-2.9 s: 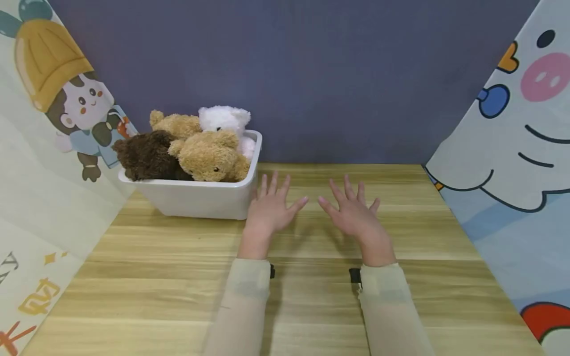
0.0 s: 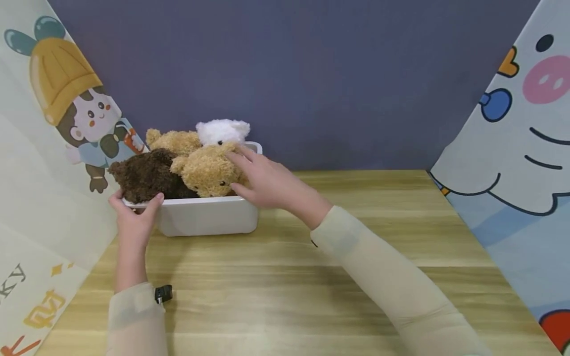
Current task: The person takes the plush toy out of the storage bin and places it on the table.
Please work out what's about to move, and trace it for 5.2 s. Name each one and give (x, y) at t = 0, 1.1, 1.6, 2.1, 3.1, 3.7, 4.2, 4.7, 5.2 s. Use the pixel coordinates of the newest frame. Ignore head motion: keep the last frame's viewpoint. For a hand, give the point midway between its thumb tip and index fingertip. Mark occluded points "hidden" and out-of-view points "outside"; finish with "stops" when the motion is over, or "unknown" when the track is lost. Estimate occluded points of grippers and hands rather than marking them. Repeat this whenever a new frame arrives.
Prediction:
tan teddy bear: (212, 174) (211, 175) (215, 162) (228, 133) (299, 156) (295, 171) (296, 166) stops
right hand: (228, 168) (216, 168) (220, 144) (242, 92) (311, 119) (305, 153) (308, 141) (314, 135) (302, 111)

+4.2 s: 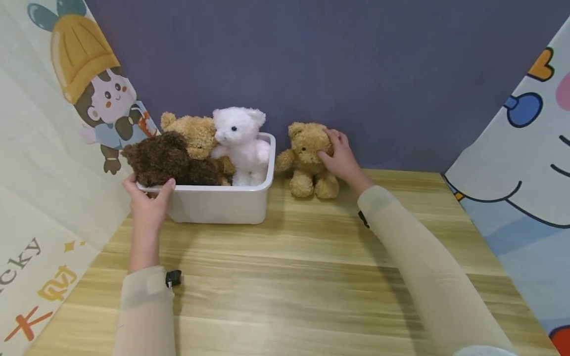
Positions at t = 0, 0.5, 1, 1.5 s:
right hand: (323, 136) (330, 130) (320, 104) (276, 85)

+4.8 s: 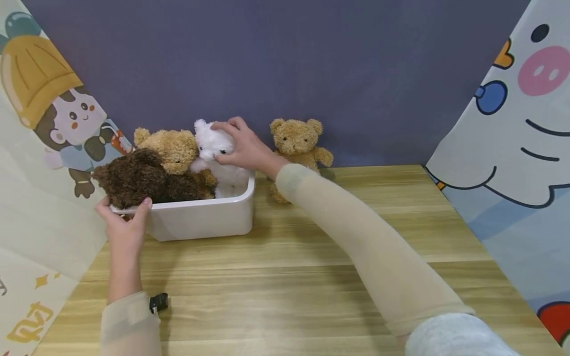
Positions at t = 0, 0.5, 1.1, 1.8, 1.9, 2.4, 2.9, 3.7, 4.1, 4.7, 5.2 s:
white teddy bear: (224, 163) (223, 159) (232, 135) (296, 90) (308, 91) (356, 110) (359, 143) (354, 163) (358, 165) (356, 162) (356, 160)
right hand: (213, 141) (213, 139) (235, 100) (325, 47) (336, 46) (372, 68) (361, 113) (365, 152) (373, 156) (366, 151) (366, 145)

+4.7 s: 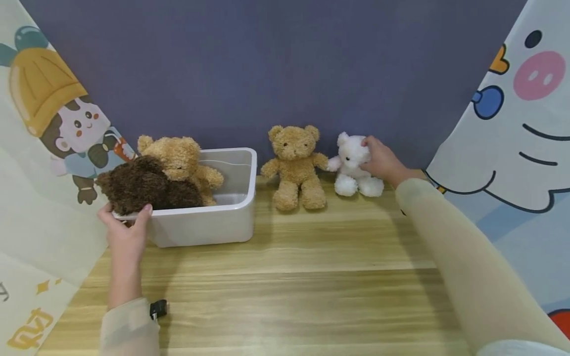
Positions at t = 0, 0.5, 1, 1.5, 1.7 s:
right hand: (365, 155) (366, 150) (366, 133) (365, 108) (350, 102)

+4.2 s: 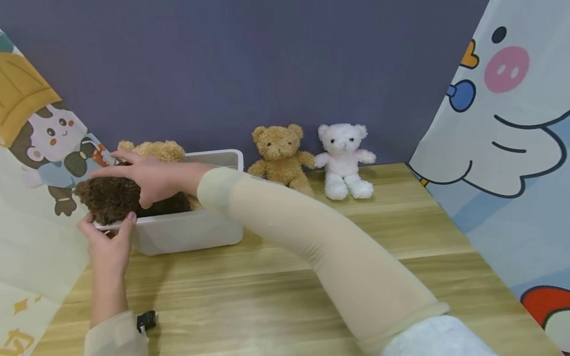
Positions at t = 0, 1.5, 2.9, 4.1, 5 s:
dark brown teddy bear: (129, 200) (128, 199) (135, 190) (214, 153) (269, 155)
right hand: (115, 186) (118, 204) (127, 177) (241, 132) (308, 141)

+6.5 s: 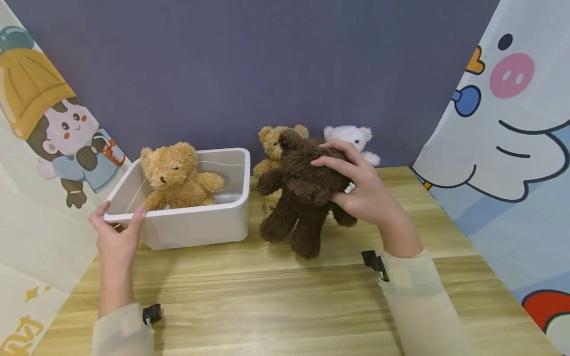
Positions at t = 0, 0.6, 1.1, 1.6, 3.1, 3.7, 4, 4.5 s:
dark brown teddy bear: (305, 193) (285, 213) (286, 217) (288, 211) (288, 204) stops
right hand: (330, 177) (301, 199) (305, 206) (308, 191) (298, 177) (293, 169) (288, 160) (280, 149)

